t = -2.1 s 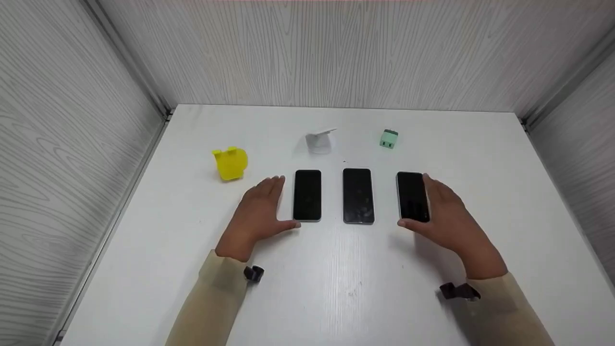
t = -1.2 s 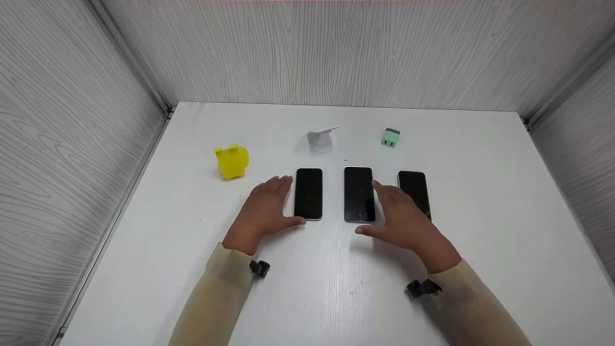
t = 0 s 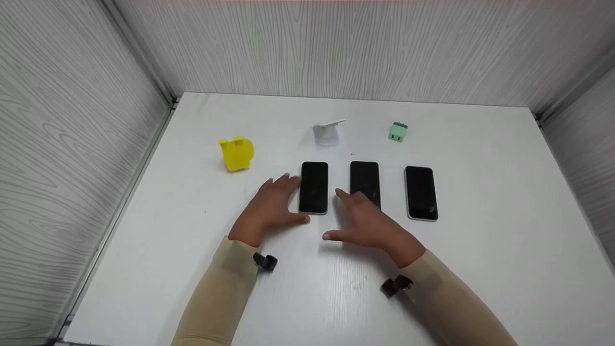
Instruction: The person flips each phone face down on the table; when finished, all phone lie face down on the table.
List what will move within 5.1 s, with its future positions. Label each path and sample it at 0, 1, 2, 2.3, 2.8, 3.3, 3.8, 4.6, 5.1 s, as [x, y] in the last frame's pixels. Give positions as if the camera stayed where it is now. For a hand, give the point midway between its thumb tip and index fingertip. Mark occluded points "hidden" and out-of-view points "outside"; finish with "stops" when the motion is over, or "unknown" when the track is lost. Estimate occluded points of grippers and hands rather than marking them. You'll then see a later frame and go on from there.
left hand: [300, 193] [302, 193] [303, 192] [303, 192] [303, 194] [301, 192] [293, 154] [308, 148] [300, 152]
right hand: [326, 207] [316, 197] [315, 191] [316, 185] [304, 183] stops

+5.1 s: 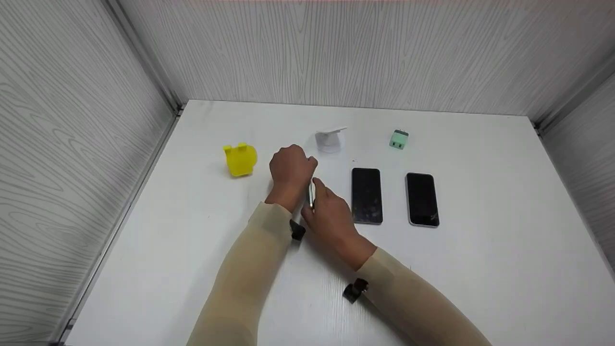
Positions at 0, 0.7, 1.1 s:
mint green smartphone: [311, 187] [300, 193] [297, 193]
left hand: [303, 159] [292, 158] [285, 159]

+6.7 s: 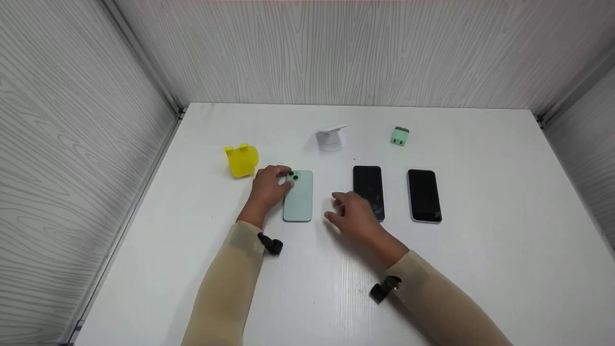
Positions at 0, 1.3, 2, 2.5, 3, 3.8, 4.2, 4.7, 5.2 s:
left hand: [287, 170] [288, 171] [314, 176] [347, 192] [350, 195] stops
right hand: [326, 199] [374, 208] [373, 206] [374, 204] [374, 204] [375, 201] [374, 202] [375, 199] [374, 192]

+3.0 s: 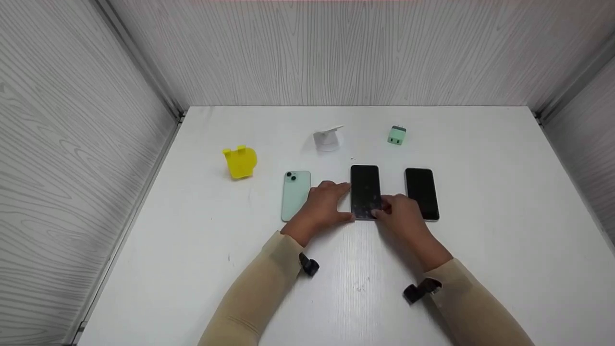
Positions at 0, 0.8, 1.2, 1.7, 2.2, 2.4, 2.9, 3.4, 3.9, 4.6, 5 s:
pale lavender smartphone: [365, 192] [365, 192] [365, 192] [365, 192] [362, 187] [361, 185] stops
left hand: [348, 194] [350, 197] [350, 198] [350, 198] [349, 197] [349, 198] [348, 196] [342, 187] [339, 162] [356, 155] [351, 158]
right hand: [372, 203] [373, 200] [372, 201] [372, 198] [371, 191] [366, 192] [358, 192] stops

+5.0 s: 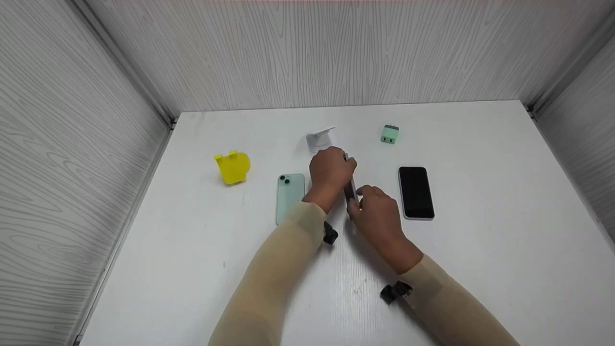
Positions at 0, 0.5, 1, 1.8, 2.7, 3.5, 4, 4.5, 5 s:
right hand: [352, 193] [345, 198] [341, 202] [352, 206] [360, 204] [361, 207] stops

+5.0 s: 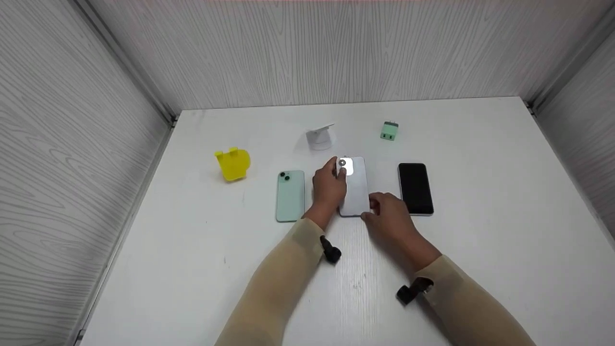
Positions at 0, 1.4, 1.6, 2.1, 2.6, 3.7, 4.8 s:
right hand: [362, 206] [363, 206] [363, 206] [362, 205] [374, 195] [425, 187] [422, 191]

